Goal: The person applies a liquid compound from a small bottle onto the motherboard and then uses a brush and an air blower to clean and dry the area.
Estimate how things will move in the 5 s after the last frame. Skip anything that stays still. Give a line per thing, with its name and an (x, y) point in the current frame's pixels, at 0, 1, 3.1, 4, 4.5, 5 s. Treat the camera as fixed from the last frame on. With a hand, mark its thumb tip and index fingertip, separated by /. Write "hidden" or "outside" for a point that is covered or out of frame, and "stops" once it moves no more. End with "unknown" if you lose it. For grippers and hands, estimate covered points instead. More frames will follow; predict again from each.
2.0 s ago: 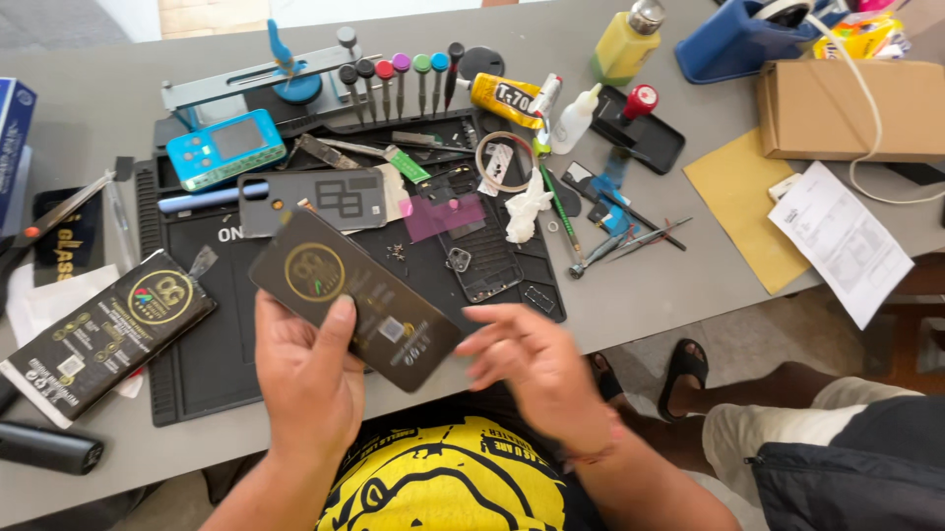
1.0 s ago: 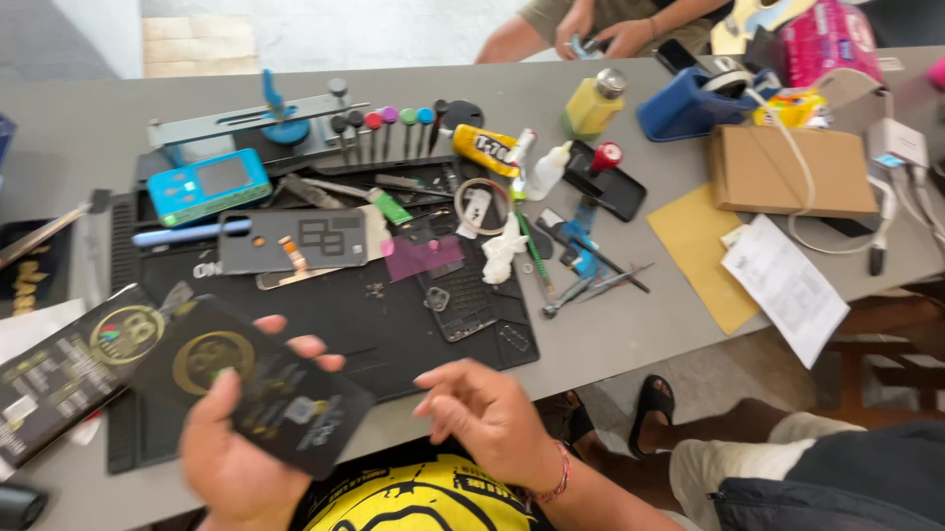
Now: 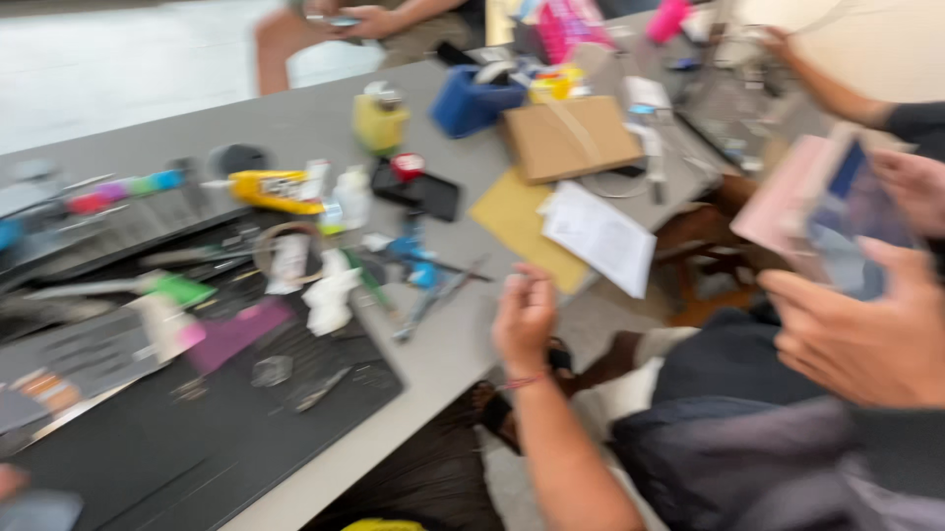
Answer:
opened smartphone with printed screen protector: hidden outside hidden (11, 394) outside outside
cream and purple toothbrush: hidden hidden hidden hidden (400, 480) (325, 422)
right hand: (529, 287)/(526, 278) (542, 282)/(547, 271) (762, 196)/(774, 191) unknown

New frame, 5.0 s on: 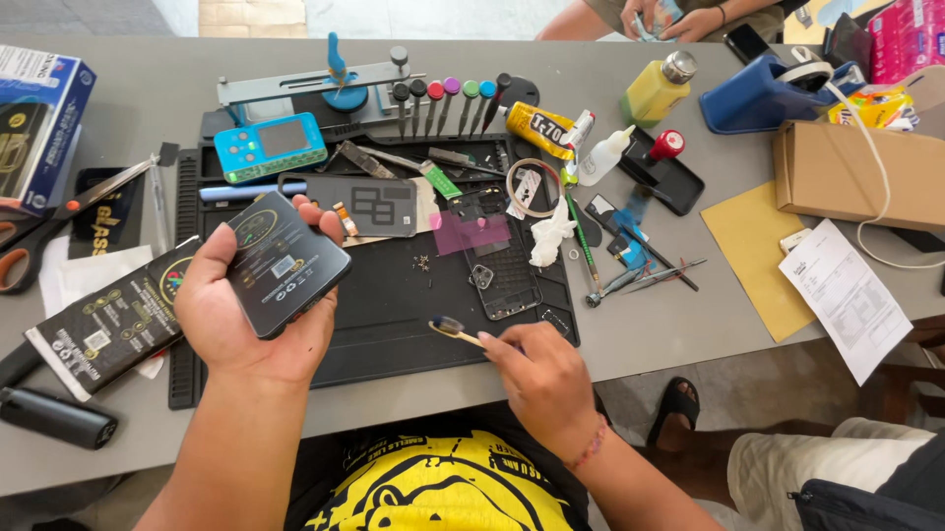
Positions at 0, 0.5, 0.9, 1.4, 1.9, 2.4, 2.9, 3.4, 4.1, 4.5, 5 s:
opened smartphone with printed screen protector: (282, 263) (268, 270) (268, 269) (262, 278) (249, 280) (252, 283) (251, 284) (254, 284) (261, 281) (295, 267) (316, 272)
cream and purple toothbrush: (499, 350) (479, 345) (477, 348) (483, 352) (483, 352) (483, 352) (483, 352) (483, 352) (483, 352) (471, 353) (441, 341)
small clear needle-tip bottle: (604, 156) (604, 156) (604, 156) (604, 161) (573, 299) (431, 452) (427, 444) (451, 423) (654, 314) stops
left hand: (233, 243)/(279, 215) (215, 250)/(266, 220) (215, 249)/(264, 220) (209, 256)/(256, 226) (198, 258)/(242, 228) (194, 262)/(241, 234) (190, 264)/(237, 237) (195, 263)/(241, 236) (208, 259)/(258, 230) (239, 254)/(279, 228) (254, 262)/(290, 231)
right hand: (502, 355)/(483, 343) (470, 355)/(463, 342) (466, 360)/(461, 338) (596, 176)/(648, 153) (583, 295)/(583, 280) (426, 456)/(409, 439) (422, 448)/(409, 432) (445, 435)/(439, 407) (638, 346)/(708, 343) (479, 372)/(480, 356) (439, 357)/(441, 316)

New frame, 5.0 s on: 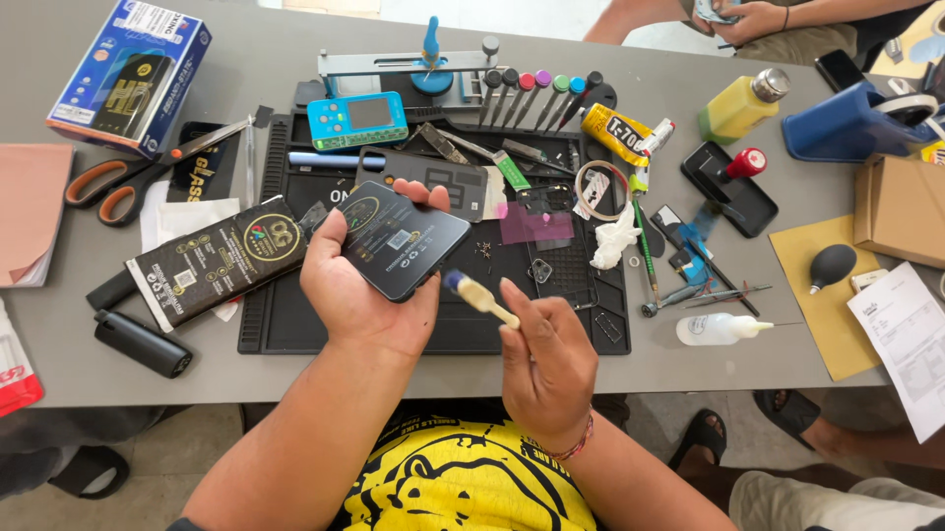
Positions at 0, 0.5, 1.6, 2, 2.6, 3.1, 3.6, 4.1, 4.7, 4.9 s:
opened smartphone with printed screen protector: (399, 239) (406, 245) (383, 243) (385, 245) (391, 244) (414, 272) (378, 305) (438, 331) (397, 302) (414, 271)
cream and purple toothbrush: (512, 320) (493, 337) (499, 334) (489, 335) (464, 361) (488, 357) (632, 325) (799, 302) (761, 250) (761, 250)
black rubber bulb air blower: (831, 265) (831, 265) (831, 265) (831, 265) (831, 265) (831, 265) (831, 265) (831, 265) (831, 265) (835, 245)
left hand: (345, 222)/(380, 197) (354, 226)/(389, 201) (341, 220)/(390, 194) (339, 222)/(386, 196) (343, 223)/(388, 197) (373, 239)/(418, 214) (336, 255)/(388, 228) (407, 274)/(454, 252) (366, 257)/(413, 231) (372, 237)/(418, 211)
right hand: (509, 335)/(517, 296) (495, 339)/(496, 312) (498, 356)/(493, 314) (490, 347)/(488, 307) (474, 375)/(460, 340) (503, 331)/(507, 291) (624, 363)/(625, 352) (783, 323)/(792, 304) (837, 262)/(870, 268) (820, 237)/(859, 234)

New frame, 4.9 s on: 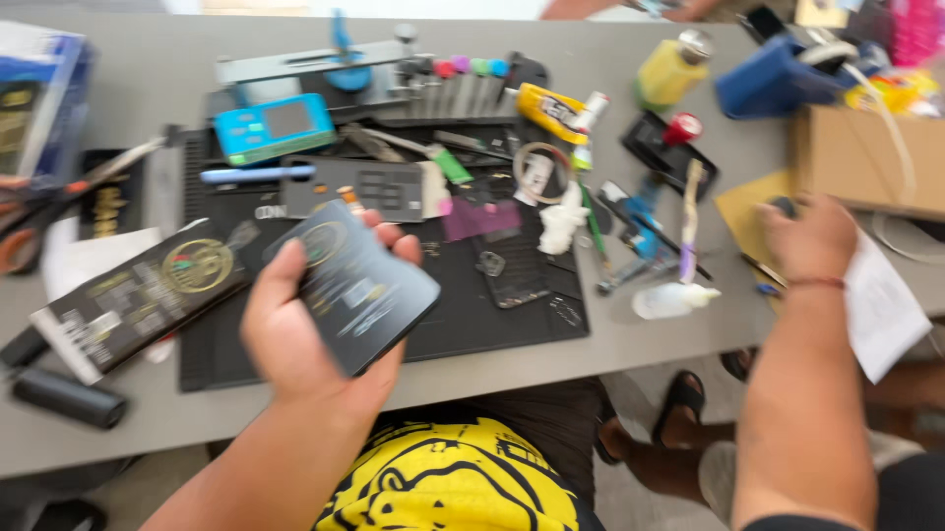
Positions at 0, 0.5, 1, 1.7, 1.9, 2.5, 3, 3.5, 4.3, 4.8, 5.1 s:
opened smartphone with printed screen protector: (354, 286) (434, 252) (452, 268) (453, 271) (451, 268) (455, 267) (457, 271) stops
black rubber bulb air blower: (783, 211) (719, 365) (642, 405) (648, 405) (654, 403) (639, 390) (630, 404) (658, 406) (651, 397) (646, 397) (642, 396)
left hand: (303, 256)/(353, 223) (385, 230)/(421, 214) (402, 238)/(457, 219) (406, 240)/(459, 221) (402, 240)/(453, 219) (409, 240)/(459, 222) (411, 241)/(456, 221) stops
right hand: (770, 203)/(806, 196) (833, 373)/(706, 366) (769, 384)/(636, 402) (749, 396)/(647, 408) (761, 401)/(659, 407) (737, 387)/(648, 397) (751, 415)/(646, 420) (772, 424)/(673, 419) (777, 425)/(663, 421) (773, 426)/(673, 422) (776, 434)/(673, 426)

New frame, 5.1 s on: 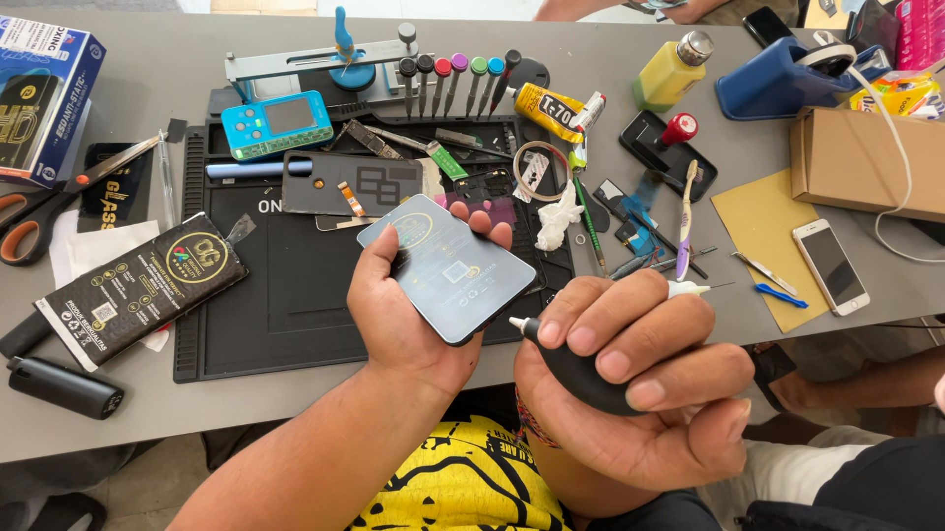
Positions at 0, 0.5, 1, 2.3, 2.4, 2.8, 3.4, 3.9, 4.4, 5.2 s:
opened smartphone with printed screen protector: (447, 267) (414, 271) (309, 267) (347, 284) (343, 289) (407, 244) (426, 310) (425, 316) (415, 324) (412, 320)
black rubber bulb air blower: (591, 373) (621, 360) (554, 394) (587, 223) stops
left hand: (400, 236)/(440, 212) (366, 239)/(407, 216) (262, 247)/(311, 220) (296, 255)/(353, 230) (304, 259)/(375, 239) (351, 290)/(334, 223) (418, 338)/(423, 299) (419, 345)/(420, 307) (409, 350)/(409, 310) (403, 350)/(403, 310)
right hand: (736, 415)/(639, 410) (719, 377)/(655, 379) (556, 387)/(567, 353) (411, 372)/(400, 348) (396, 367)/(378, 354) (462, 318)/(473, 302) (460, 342)/(444, 328) (456, 348)/(444, 339) stops

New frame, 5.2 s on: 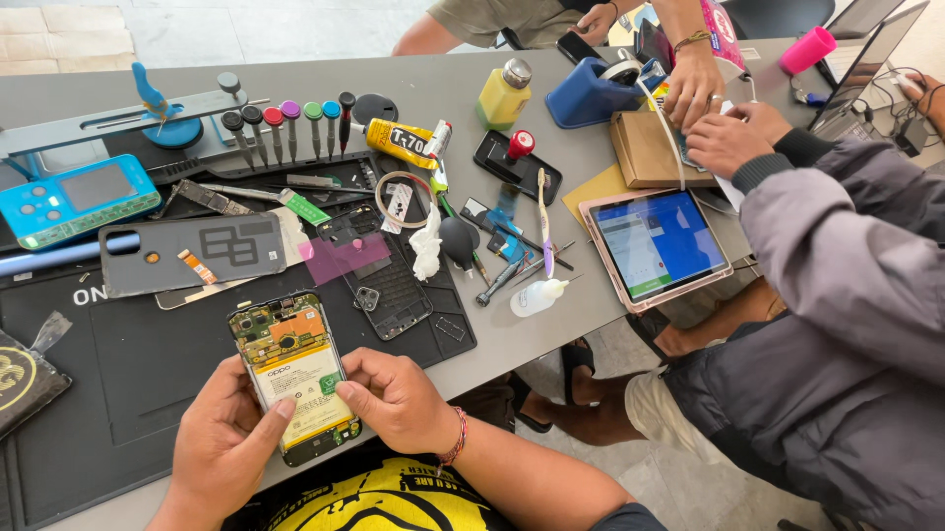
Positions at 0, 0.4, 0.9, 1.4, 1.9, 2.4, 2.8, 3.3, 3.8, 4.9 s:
opened smartphone with printed screen protector: (294, 376) (302, 376) (298, 365) (289, 370) (287, 367) (289, 368) (306, 391) (291, 499) (272, 457) (269, 417)
left hand: (290, 411)/(284, 368) (294, 410)/(286, 364) (285, 400)/(285, 352) (278, 407)/(276, 361) (275, 411)/(279, 365) (269, 414)/(288, 382) (247, 425)/(277, 363) (216, 473)/(264, 405) (235, 455)/(229, 403) (257, 443)/(158, 395)
right hand: (342, 396)/(333, 393) (341, 393)/(333, 389) (350, 392)/(338, 387) (343, 397)/(339, 393) (345, 398)/(340, 390) (344, 399)/(335, 391) (357, 407)/(346, 405) (357, 481)/(335, 488) (354, 484)/(310, 442) (341, 471)/(326, 443)

